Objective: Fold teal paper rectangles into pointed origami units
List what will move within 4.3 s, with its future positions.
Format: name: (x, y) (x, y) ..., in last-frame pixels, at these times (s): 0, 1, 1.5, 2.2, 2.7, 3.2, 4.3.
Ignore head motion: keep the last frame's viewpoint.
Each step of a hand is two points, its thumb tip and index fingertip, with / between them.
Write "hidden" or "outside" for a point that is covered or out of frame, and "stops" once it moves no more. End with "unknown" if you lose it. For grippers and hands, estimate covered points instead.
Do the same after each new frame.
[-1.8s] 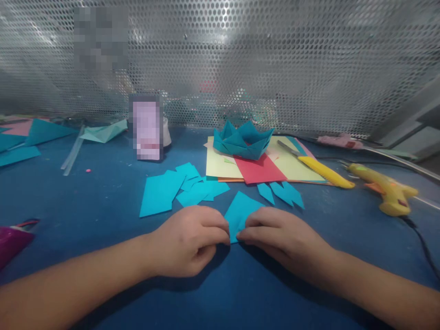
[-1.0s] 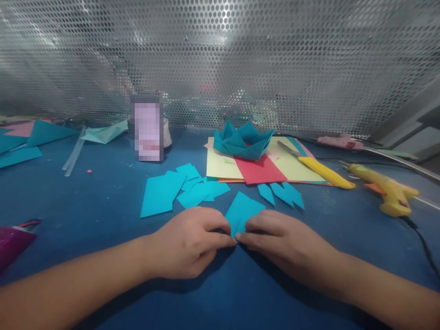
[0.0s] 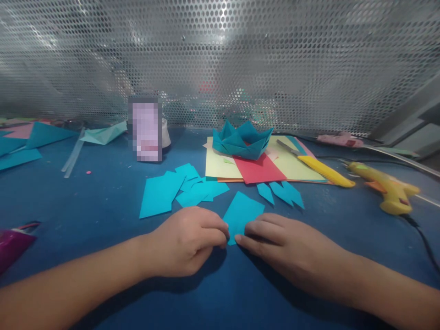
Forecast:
teal origami paper piece: (241, 218) (242, 218) (243, 220) (259, 247) (269, 261) stops
left hand: (215, 236)/(229, 251) (224, 244)/(239, 248) (232, 248)/(232, 254) (228, 251)/(243, 246) (229, 260)/(245, 257) (233, 256)/(245, 258) (231, 255)/(245, 256)
right hand: (256, 248)/(234, 242) (259, 248)/(241, 249) (269, 249)/(263, 256) (261, 224)/(251, 230) (263, 233)/(248, 226) (252, 227)/(244, 231) (262, 237)/(243, 233)

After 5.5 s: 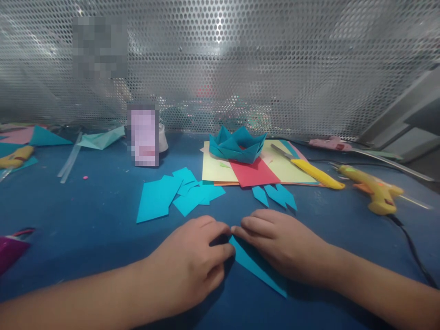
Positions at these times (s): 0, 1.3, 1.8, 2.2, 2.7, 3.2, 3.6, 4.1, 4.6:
teal origami paper piece: (257, 262) (258, 263) (256, 264) (246, 259) (243, 259) stops
right hand: (251, 237)/(236, 238) (243, 232)/(240, 231) (241, 233)/(238, 237) (246, 242)/(236, 239) (250, 248)/(239, 248) (250, 248)/(241, 250) (249, 250)/(241, 251) (249, 249)/(242, 252) (251, 249)/(240, 249)

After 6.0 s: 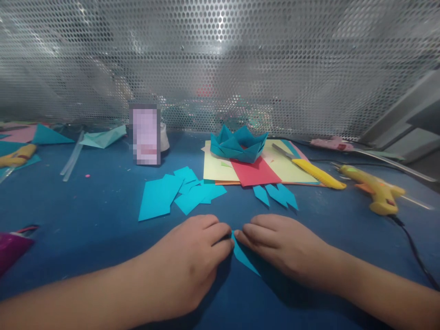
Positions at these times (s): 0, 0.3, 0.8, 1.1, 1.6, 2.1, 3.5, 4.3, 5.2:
teal origami paper piece: (246, 258) (248, 258) (249, 255) (245, 257) (256, 258) (261, 258) (248, 224) (243, 229) (240, 234)
left hand: (218, 256)/(238, 254) (216, 265)/(237, 257) (220, 263)/(239, 256) (217, 261)/(233, 254) (218, 264)/(239, 257) (220, 257)/(238, 253) (216, 242)/(244, 240) (226, 249)/(231, 254) (232, 243)/(236, 248)
right hand: (253, 246)/(237, 240) (251, 247)/(243, 245) (257, 252)/(267, 263) (250, 245)/(235, 238) (273, 255)/(283, 270) (273, 234)/(264, 242) (250, 252)/(239, 245) (248, 237)/(254, 245) (249, 235)/(250, 240)

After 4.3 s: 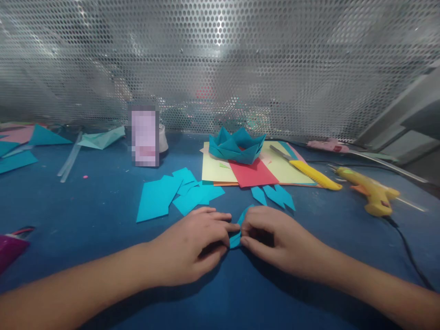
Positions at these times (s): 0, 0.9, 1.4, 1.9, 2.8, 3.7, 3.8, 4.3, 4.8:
left hand: (222, 249)/(228, 254) (229, 243)/(233, 248) (225, 242)/(232, 252) (215, 251)/(226, 261) (223, 252)/(235, 255) (224, 255)/(232, 259) (222, 259)/(229, 264) (235, 276)/(234, 258) (232, 263)/(234, 260)
right hand: (244, 237)/(250, 245) (246, 235)/(247, 240) (246, 234)/(249, 238) (247, 235)/(249, 239) (243, 237)/(244, 234) (270, 237)/(252, 233) (272, 238)/(254, 234) (249, 243)/(242, 244) (270, 238)/(242, 242)

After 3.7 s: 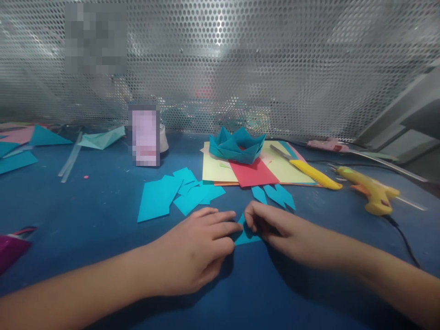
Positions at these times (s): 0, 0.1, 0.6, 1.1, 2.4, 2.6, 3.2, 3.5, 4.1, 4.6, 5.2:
teal origami paper piece: (245, 233) (246, 232) (242, 225) (248, 225) (237, 225) (236, 224) (241, 232) (241, 233) (241, 238) stops
left hand: (225, 254)/(234, 258) (224, 258)/(230, 263) (237, 275)/(235, 257) (234, 262)/(235, 259) (247, 285)/(256, 255) (249, 290)/(258, 255) (249, 290)/(260, 263) (245, 288)/(258, 264) (240, 278)/(252, 257) (237, 274)/(251, 254) (236, 277)/(250, 253)
right hand: (271, 236)/(252, 232) (273, 237)/(255, 233) (250, 242)/(243, 243) (271, 237)/(243, 242) (259, 219)/(244, 216) (252, 213)/(243, 209) (244, 220)/(254, 226) (246, 216)/(244, 219) (244, 219)/(237, 220) (245, 221)/(236, 221) (247, 223)/(236, 221)

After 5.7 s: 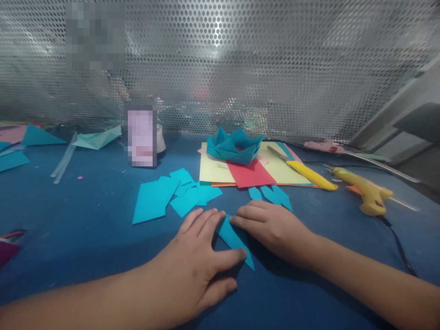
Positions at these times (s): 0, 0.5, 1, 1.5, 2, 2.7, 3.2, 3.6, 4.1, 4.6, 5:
teal origami paper piece: (234, 238) (234, 238) (235, 239) (235, 239) (233, 237) (233, 239) (230, 242) (224, 246) (224, 250) (226, 252) (228, 250)
left hand: (234, 281)/(247, 257) (236, 282)/(247, 257) (236, 283)/(246, 259) (236, 286)/(246, 261) (232, 285)/(244, 259) (231, 290)/(244, 262) (226, 285)/(239, 262) (213, 227)/(201, 229) (208, 230)/(210, 231) (215, 227)/(211, 230) (221, 231)/(223, 233)
right hand: (242, 227)/(232, 224) (239, 226)/(232, 228) (237, 224)/(227, 221) (242, 227)/(235, 224) (251, 221)/(242, 222) (248, 225)/(238, 224) (241, 238)/(224, 232) (235, 249)/(220, 235) (234, 251)/(219, 239) (236, 248)/(221, 240) (240, 243)/(228, 242)

